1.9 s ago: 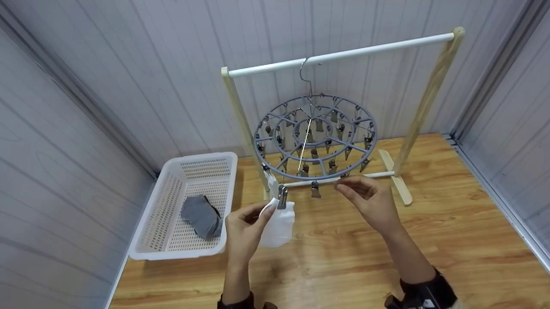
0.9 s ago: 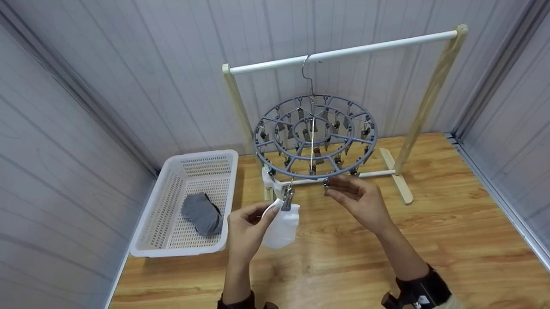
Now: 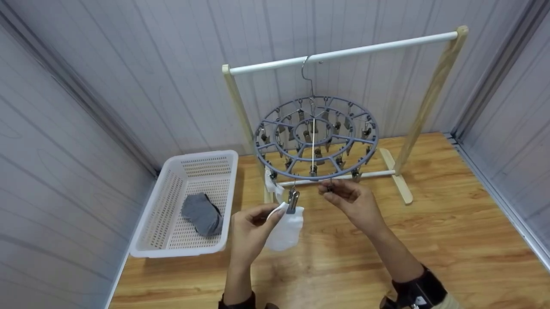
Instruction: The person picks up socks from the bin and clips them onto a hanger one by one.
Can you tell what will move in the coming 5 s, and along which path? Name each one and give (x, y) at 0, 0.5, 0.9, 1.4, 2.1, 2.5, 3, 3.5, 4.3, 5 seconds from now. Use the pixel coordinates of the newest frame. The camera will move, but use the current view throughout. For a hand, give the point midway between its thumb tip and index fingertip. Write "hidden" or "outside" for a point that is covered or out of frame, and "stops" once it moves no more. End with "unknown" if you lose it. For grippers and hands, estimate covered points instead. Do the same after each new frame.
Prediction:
white sock: (284, 227) (287, 223) (293, 213) (293, 205) (297, 206) stops
left hand: (281, 208) (280, 206) (280, 208) (276, 206) (240, 200) (212, 195) (192, 199) (187, 206) (184, 205) (195, 194)

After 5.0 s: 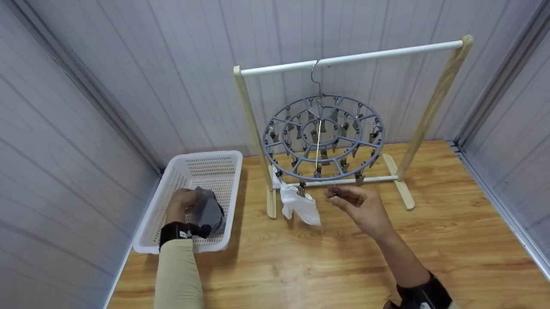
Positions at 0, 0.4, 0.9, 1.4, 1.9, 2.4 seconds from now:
gray sock: (207, 211) (209, 211) (209, 208) (210, 201) (219, 197) (246, 209)
left hand: (201, 193) (201, 189) (198, 184) (198, 175) (201, 170) (215, 176)

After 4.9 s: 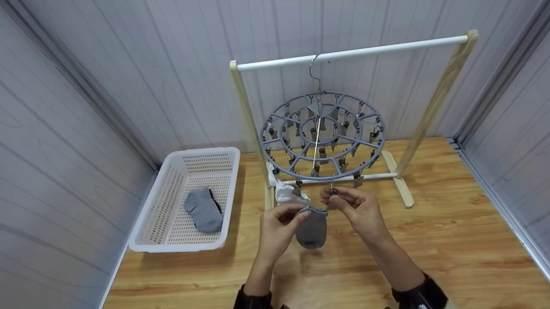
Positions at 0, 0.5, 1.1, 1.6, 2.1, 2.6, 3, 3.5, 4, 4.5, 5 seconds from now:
gray sock: (311, 227) (317, 229) (318, 227) (319, 229) (317, 229) (315, 229) (309, 226) (296, 223) (292, 225) stops
left hand: (306, 209) (311, 210) (313, 210) (313, 211) (311, 210) (310, 209) (303, 207) (291, 204) (285, 202) stops
right hand: (326, 192) (328, 191) (327, 193) (325, 196) (321, 197) (318, 196) (321, 191) (337, 184) (354, 176) (339, 182) (329, 183)

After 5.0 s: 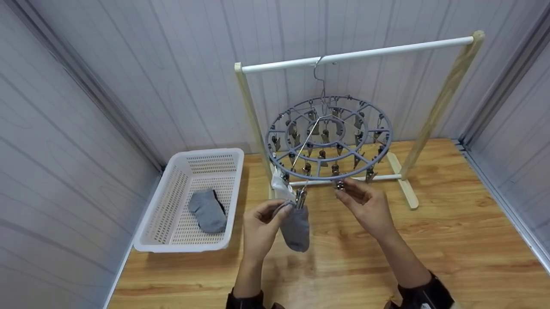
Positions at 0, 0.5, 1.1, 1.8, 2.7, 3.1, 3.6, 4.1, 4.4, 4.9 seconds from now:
gray sock: (295, 228) (294, 227) (301, 216) (305, 209) (318, 210) stops
gray sock: (207, 211) (207, 211) (207, 211) (207, 211) (207, 211) (207, 211) (207, 211) (207, 211) (214, 225) (218, 226)
left hand: (287, 205) (288, 205) (287, 204) (285, 205) (239, 195) (231, 189) (213, 193) (199, 195) (197, 196) (194, 196)

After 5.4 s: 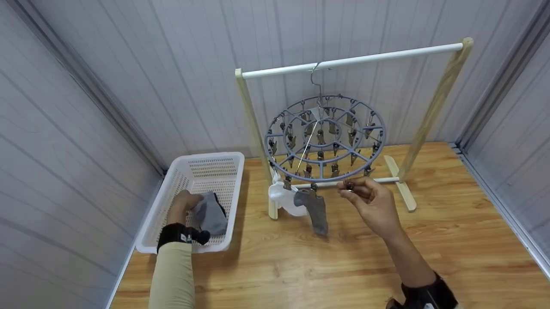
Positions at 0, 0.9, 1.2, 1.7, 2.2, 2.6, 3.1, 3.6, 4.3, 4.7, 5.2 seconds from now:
gray sock: (211, 215) (212, 210) (213, 209) (211, 212) (207, 208) (212, 211) (248, 222) hidden (321, 233) (321, 217) (332, 220)
left hand: (194, 197) (200, 194) (202, 192) (199, 185) (195, 181) (196, 181) (201, 181) (212, 182) (258, 194) (282, 197) (304, 198)

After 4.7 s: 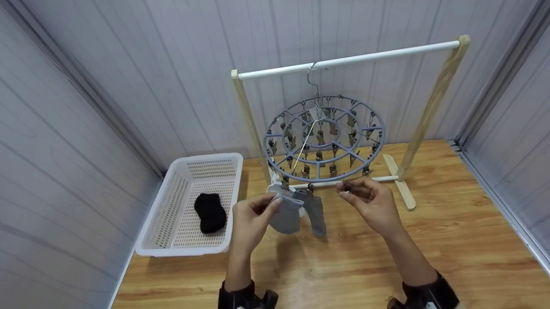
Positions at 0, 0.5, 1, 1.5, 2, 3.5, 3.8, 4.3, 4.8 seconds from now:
gray sock: (286, 213) (308, 218) (314, 220) (316, 221) (320, 224) (321, 223) (321, 225) (312, 224) (305, 222)
left hand: (279, 197) (301, 198) (308, 200) (312, 202) (317, 203) (320, 202) (318, 202) (310, 201) (301, 200)
right hand: (339, 188) (338, 189) (339, 190) (341, 190) (340, 193) (328, 196) (329, 193) (345, 183) (366, 176)

